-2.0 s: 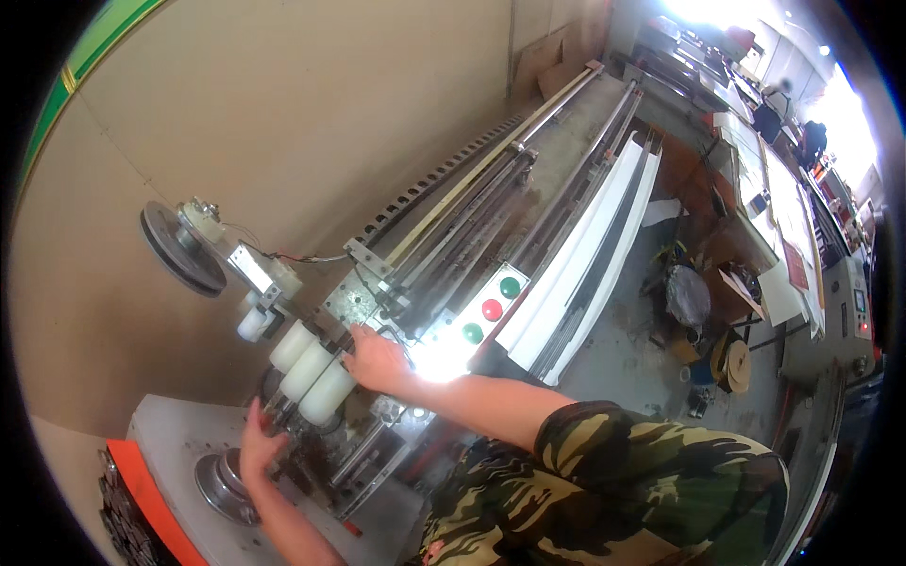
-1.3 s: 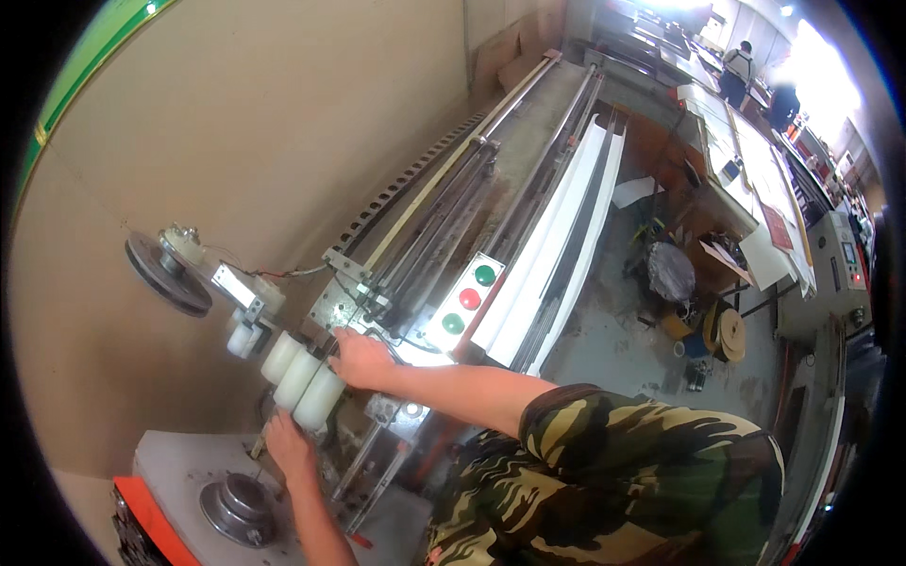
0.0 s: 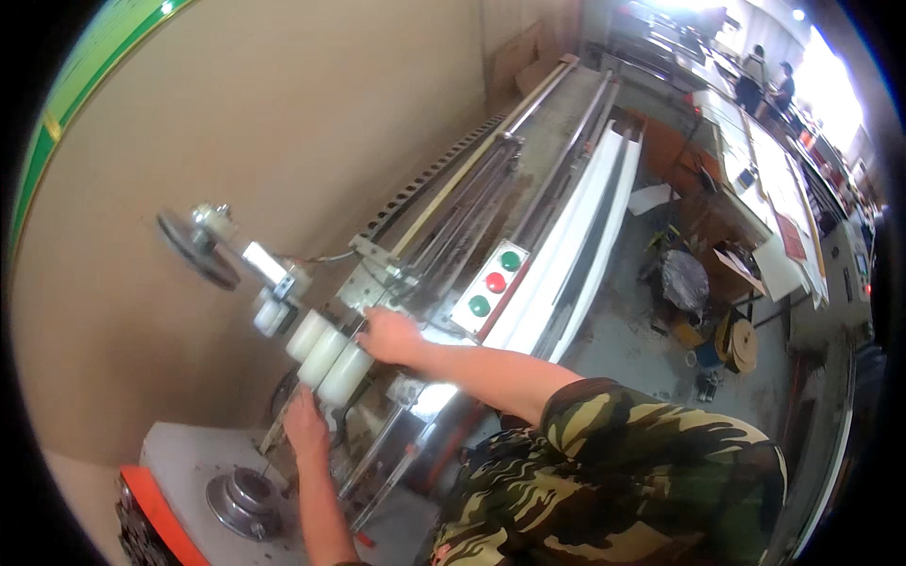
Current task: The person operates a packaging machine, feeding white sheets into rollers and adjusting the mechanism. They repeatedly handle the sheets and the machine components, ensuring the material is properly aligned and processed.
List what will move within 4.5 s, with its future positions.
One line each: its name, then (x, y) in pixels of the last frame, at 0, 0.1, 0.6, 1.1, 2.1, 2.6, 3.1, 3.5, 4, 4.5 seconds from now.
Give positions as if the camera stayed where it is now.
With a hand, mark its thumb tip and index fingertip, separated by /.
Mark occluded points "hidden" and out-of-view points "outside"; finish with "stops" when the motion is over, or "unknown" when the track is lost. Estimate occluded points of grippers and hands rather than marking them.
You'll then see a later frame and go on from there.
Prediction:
thin dark rod: hidden hidden hidden (296, 422) (298, 438) (303, 428) (307, 426) (313, 417) (342, 362) (343, 361)
left hand: (312, 406)/(305, 385) (313, 407)/(304, 383) (316, 406)/(309, 381) (325, 400)/(315, 375) (332, 384)/(320, 364) (335, 379)/(323, 360) (339, 372)/(329, 358) (342, 375)/(328, 356) (334, 382)/(324, 364) (333, 390)/(326, 373)
right hand: (361, 338)/(368, 318) (362, 337)/(369, 316) (366, 334)/(375, 307) (374, 326)/(382, 298) (380, 314)/(389, 287) (383, 308)/(391, 283) (388, 305)/(395, 279) (386, 307)/(395, 283) (379, 315)/(386, 293) (380, 320)/(383, 299)

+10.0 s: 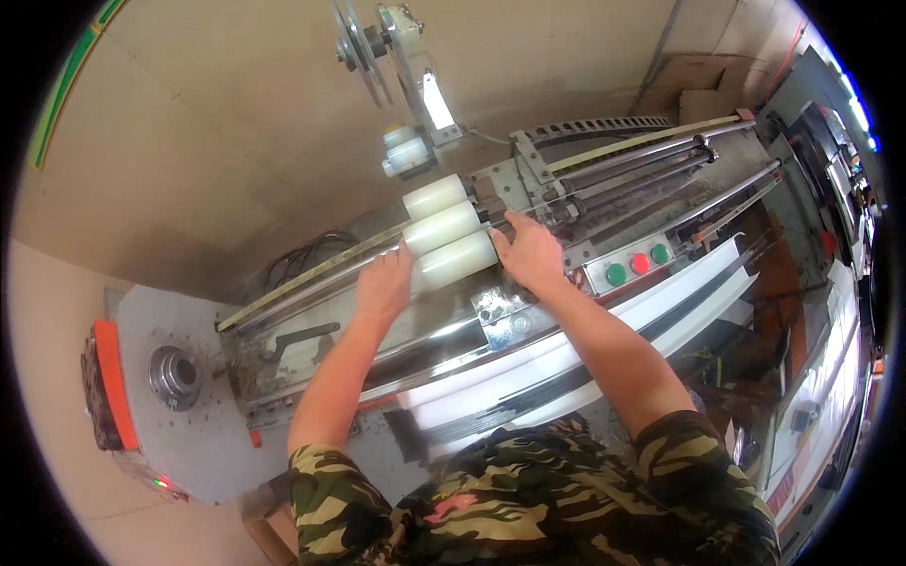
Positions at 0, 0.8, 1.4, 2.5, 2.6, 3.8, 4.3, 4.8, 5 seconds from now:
thin dark rod: (439, 246) (434, 251) (423, 256) (414, 259) (414, 259) (409, 264) (406, 266) stops
left hand: (398, 272)/(401, 244) (399, 272)/(402, 242) (403, 270)/(405, 241) (410, 269)/(411, 239) (411, 269)/(411, 239) (400, 276)/(405, 244) (389, 280)/(396, 247) (382, 285)/(390, 252) (380, 286)/(388, 253)
right hand: (498, 232)/(511, 216) (497, 233)/(507, 217) (499, 232)/(504, 220) (507, 231)/(507, 220) (507, 230)/(507, 220) (515, 230)/(512, 220) stops

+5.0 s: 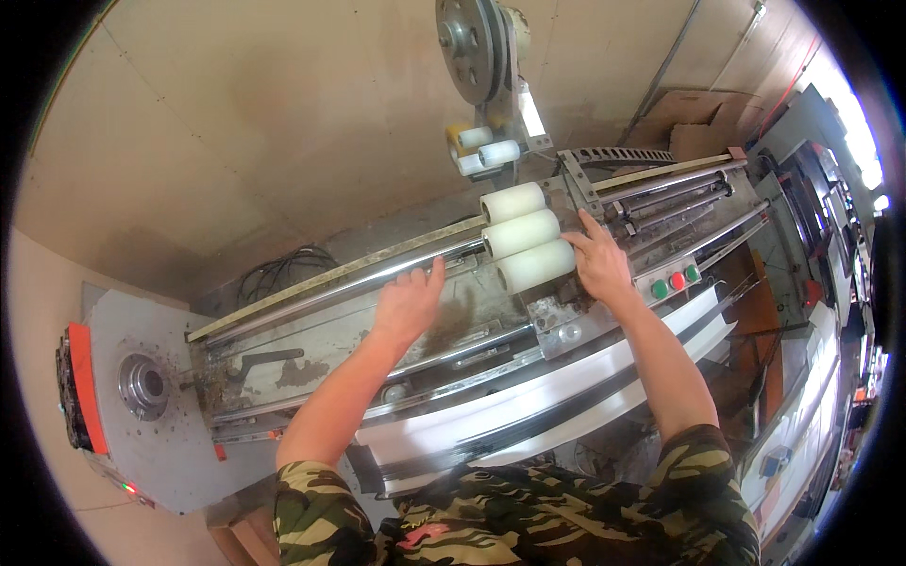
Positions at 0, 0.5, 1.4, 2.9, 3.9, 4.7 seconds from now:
thin dark rod: (450, 276) (444, 280) (418, 290) (348, 336) (417, 483) (558, 464)
left hand: (424, 294)/(438, 259) (421, 295)/(434, 262) (392, 307)/(403, 276) (255, 368)/(261, 355) (288, 495)/(290, 463) (437, 534)/(434, 524)
right hand: (578, 246)/(565, 237) (582, 245)/(571, 234) (468, 284)/(464, 280) (462, 307)/(462, 304) (565, 410)/(566, 403) (637, 427)/(664, 403)

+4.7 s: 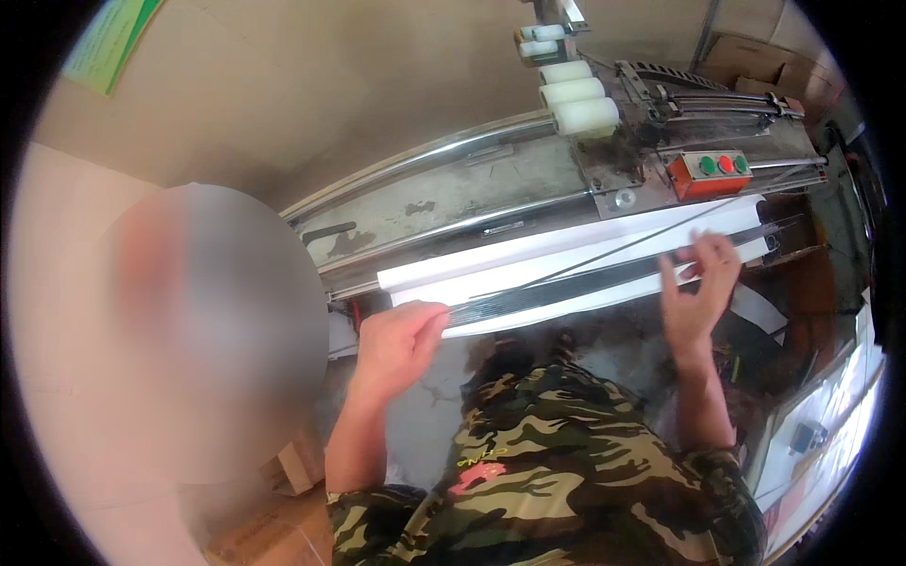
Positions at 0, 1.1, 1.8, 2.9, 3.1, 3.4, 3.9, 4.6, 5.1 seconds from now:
thin dark rod: (569, 269) (611, 256) (628, 237) (566, 256) (567, 258) (556, 267) (556, 274) hidden hidden
bundle of thin dark rods: (587, 284) (587, 284) (587, 284) (587, 284) (587, 284) (587, 284) (587, 284) (587, 284) (630, 271)
left hand: (444, 320)/(444, 311) (303, 372)/(297, 370) (311, 369)/(303, 372) (412, 291)/(400, 283) (408, 297)/(398, 291) (404, 304)/(394, 299) (403, 309)/(393, 306) (449, 328)/(444, 320) (506, 284)/(505, 286)
right hand: (659, 263)/(679, 229) (666, 223)/(654, 222) (685, 205)/(675, 207) (708, 223)/(701, 212) (694, 229)/(688, 217) (685, 233)/(679, 220) (682, 240)/(677, 224) (624, 302)/(621, 299) (611, 315)/(613, 311)

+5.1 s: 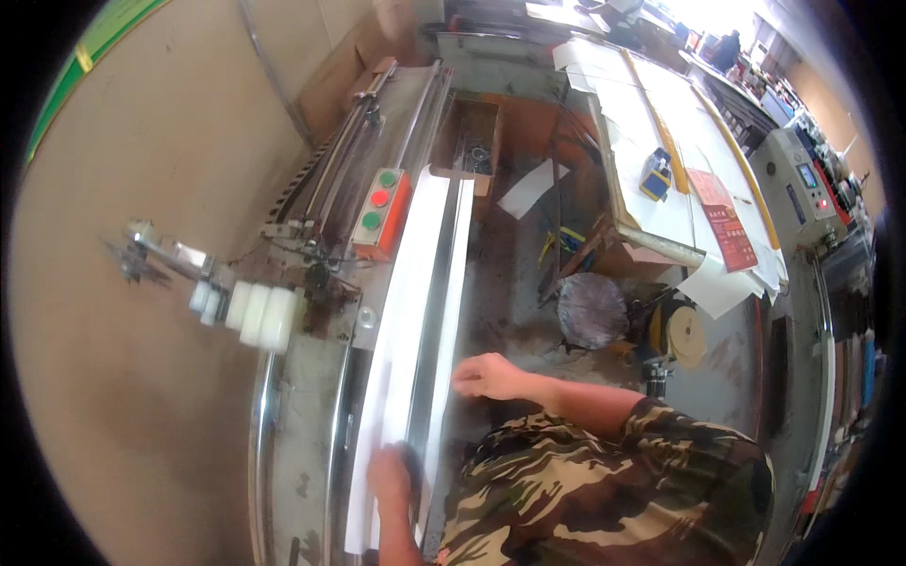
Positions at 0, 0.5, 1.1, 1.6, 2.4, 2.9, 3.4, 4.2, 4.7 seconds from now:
bundle of thin dark rods: (430, 333) (429, 305) (443, 251) (441, 249) (437, 258) (449, 233) (459, 212) stops
pair of thin metal rods: (654, 74) (654, 74) (654, 74) (654, 74) hidden hidden (640, 76) (659, 106) hidden
left hand: (395, 454)/(396, 454) (401, 494)/(397, 488) (443, 327)/(421, 312) (447, 317)/(426, 304) (453, 289)/(432, 283) unknown
right hand: (456, 387)/(454, 379) (464, 246)/(462, 250) (482, 126)/(486, 127) (444, 139)/(449, 147) (439, 185)/(444, 208) (446, 161)/(446, 166) (642, 93)/(645, 93) (666, 111)/(666, 114) outside

